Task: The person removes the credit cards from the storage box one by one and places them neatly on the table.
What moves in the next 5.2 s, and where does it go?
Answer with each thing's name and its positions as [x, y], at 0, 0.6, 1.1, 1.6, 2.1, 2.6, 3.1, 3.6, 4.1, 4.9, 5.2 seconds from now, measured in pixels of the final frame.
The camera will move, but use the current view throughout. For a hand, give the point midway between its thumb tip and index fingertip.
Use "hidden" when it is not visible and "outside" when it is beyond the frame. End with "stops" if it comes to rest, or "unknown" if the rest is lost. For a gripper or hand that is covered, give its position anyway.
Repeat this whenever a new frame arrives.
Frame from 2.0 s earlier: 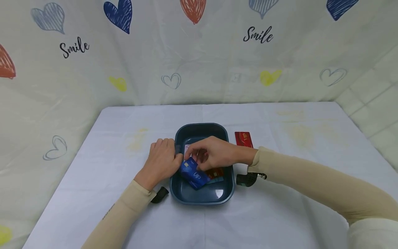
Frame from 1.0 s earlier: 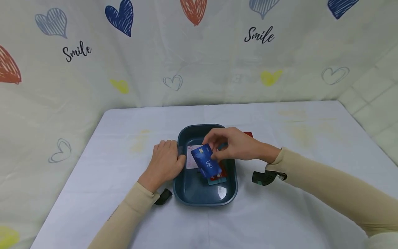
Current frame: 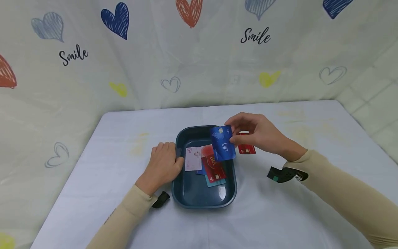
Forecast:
blue VIP card: [223, 143] [238, 135] [248, 130] [260, 130] [262, 132] [263, 133] [264, 136] [263, 140] stops
right hand: [234, 132] [251, 123] [262, 119] [272, 120] [274, 123] [275, 125] [275, 128] [275, 130] [274, 132] stops

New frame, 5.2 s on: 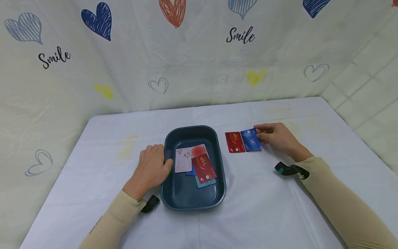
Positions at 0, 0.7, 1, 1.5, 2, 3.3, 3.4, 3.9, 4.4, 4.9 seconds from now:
right hand: [261, 131] [265, 129] [262, 130] [253, 129] [247, 129] [214, 142] [211, 144] [200, 152] [197, 158] [199, 163]

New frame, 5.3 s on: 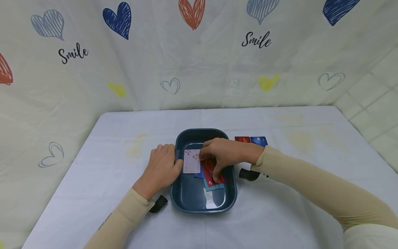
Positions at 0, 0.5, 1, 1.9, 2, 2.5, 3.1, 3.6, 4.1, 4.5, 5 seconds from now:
red VIP card: [212, 172] [212, 172] [212, 173] [207, 169] [207, 169] [206, 166] [205, 163] [204, 164] [203, 163] [203, 160] [207, 160]
right hand: [210, 171] [210, 171] [209, 171] [208, 166] [208, 166] [207, 159] [209, 154] [207, 154] [206, 152] [207, 149] [213, 148]

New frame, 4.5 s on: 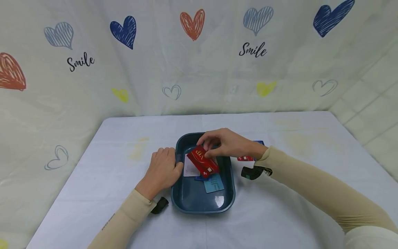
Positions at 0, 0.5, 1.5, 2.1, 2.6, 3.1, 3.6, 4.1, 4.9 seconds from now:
red VIP card: [203, 162] [207, 162] [219, 158] [225, 154] [230, 153] [241, 149] [256, 141] [265, 138] [274, 135]
right hand: [207, 152] [212, 151] [226, 147] [232, 143] [238, 142] [251, 138] [268, 130] [279, 128] [288, 126]

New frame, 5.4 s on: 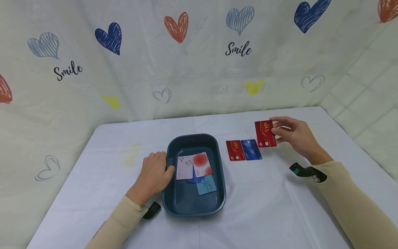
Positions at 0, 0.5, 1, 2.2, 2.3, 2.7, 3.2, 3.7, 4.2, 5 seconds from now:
red VIP card: [266, 133] [268, 137] [269, 138] [269, 142] [269, 143] [268, 144] [268, 144] [268, 145] [268, 145] [261, 147]
right hand: [278, 124] [278, 127] [278, 130] [277, 135] [277, 136] [276, 137] [276, 137] [276, 138] [276, 139] [276, 132]

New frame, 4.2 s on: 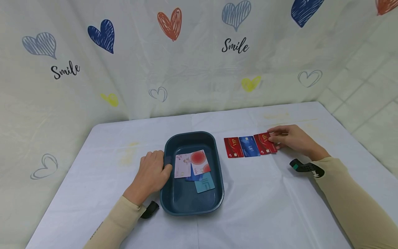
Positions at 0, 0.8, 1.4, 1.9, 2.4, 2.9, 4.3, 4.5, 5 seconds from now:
right hand: [274, 136] [274, 129] [257, 129] [239, 136] [225, 143] [207, 155] [193, 154] [194, 155] [195, 159]

